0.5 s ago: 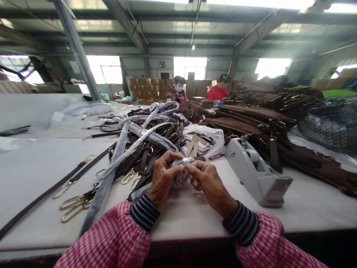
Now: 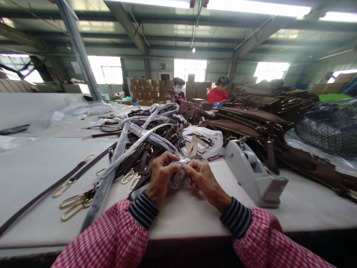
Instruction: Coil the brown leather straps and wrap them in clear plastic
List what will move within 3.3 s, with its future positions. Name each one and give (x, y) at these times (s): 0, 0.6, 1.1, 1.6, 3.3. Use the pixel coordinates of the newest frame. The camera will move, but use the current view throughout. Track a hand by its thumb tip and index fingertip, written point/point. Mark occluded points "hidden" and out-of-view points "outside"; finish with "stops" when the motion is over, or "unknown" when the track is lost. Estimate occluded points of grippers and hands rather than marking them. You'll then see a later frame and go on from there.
plastic-wrapped brown leather strap: (178, 174) (177, 176) (178, 176) (179, 182) hidden
right hand: (181, 164)/(188, 173) (180, 165)/(187, 179) (184, 166)/(182, 163) (182, 167)/(180, 167) (188, 165)/(193, 170)

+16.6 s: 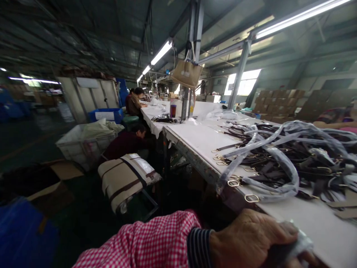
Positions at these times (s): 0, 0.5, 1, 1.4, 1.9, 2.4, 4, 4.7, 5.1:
plastic-wrapped brown leather strap: (296, 244) (299, 233) (274, 242) (260, 234) (268, 256) (285, 251) (327, 223) (333, 239) (332, 231)
left hand: (292, 229)/(308, 262) outside/(291, 264) outside/(271, 256) (273, 261)/(247, 240) outside (301, 224)/(304, 258) (341, 200)/(339, 203) (333, 254)/(339, 254) (339, 254)/(343, 246)

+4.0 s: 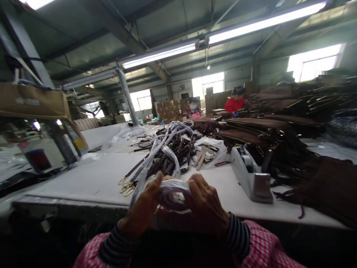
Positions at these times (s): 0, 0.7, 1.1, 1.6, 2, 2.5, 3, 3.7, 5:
plastic-wrapped brown leather strap: (175, 197) (194, 192) (194, 186) (192, 186) (191, 184) (178, 181) (185, 188) (181, 192) (185, 185)
beige paper strip: hidden hidden hidden (200, 155) (199, 154) (210, 154) (208, 177) (202, 216) (196, 199)
left hand: (170, 178)/(173, 179) (195, 203)/(197, 199) (198, 198)/(198, 191) (196, 194)/(195, 197) (196, 192)/(194, 193) (175, 172)/(178, 179) (181, 177)/(182, 180) (179, 181)/(181, 184) (189, 190)/(187, 195)
right hand: (185, 189)/(184, 192) (202, 196)/(195, 187) (199, 190)/(200, 193) (205, 160)/(201, 163) (200, 159)/(198, 164) (209, 154)/(211, 159) (207, 178)/(213, 183) (207, 228)/(200, 228) (201, 202)/(188, 202)

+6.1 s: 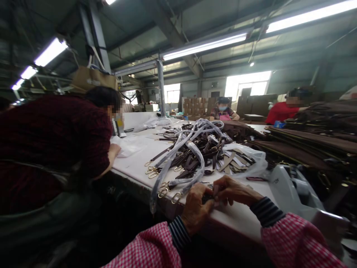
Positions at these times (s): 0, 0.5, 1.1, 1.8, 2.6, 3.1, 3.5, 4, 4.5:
plastic-wrapped brown leather strap: (210, 195) (209, 194) (209, 194) (208, 194) (208, 194) (210, 197) (212, 195) (223, 184) (220, 186)
beige paper strip: hidden hidden hidden hidden hidden (217, 204) (216, 202) (218, 187) (217, 189)
left hand: (212, 201)/(213, 195) (215, 202)/(213, 200) (217, 203)/(214, 203) (216, 202)/(216, 200) (214, 200)/(214, 202) (215, 205)/(213, 203) (216, 202)/(212, 201) (223, 185)/(221, 194) (221, 189)/(220, 196)
right hand: (217, 199)/(216, 200) (215, 198)/(216, 198) (213, 197)/(214, 194) (215, 196)/(214, 201) (216, 198)/(213, 200) (225, 215)/(215, 212) (230, 218)/(219, 204) (328, 208)/(328, 217) (327, 205)/(327, 210)

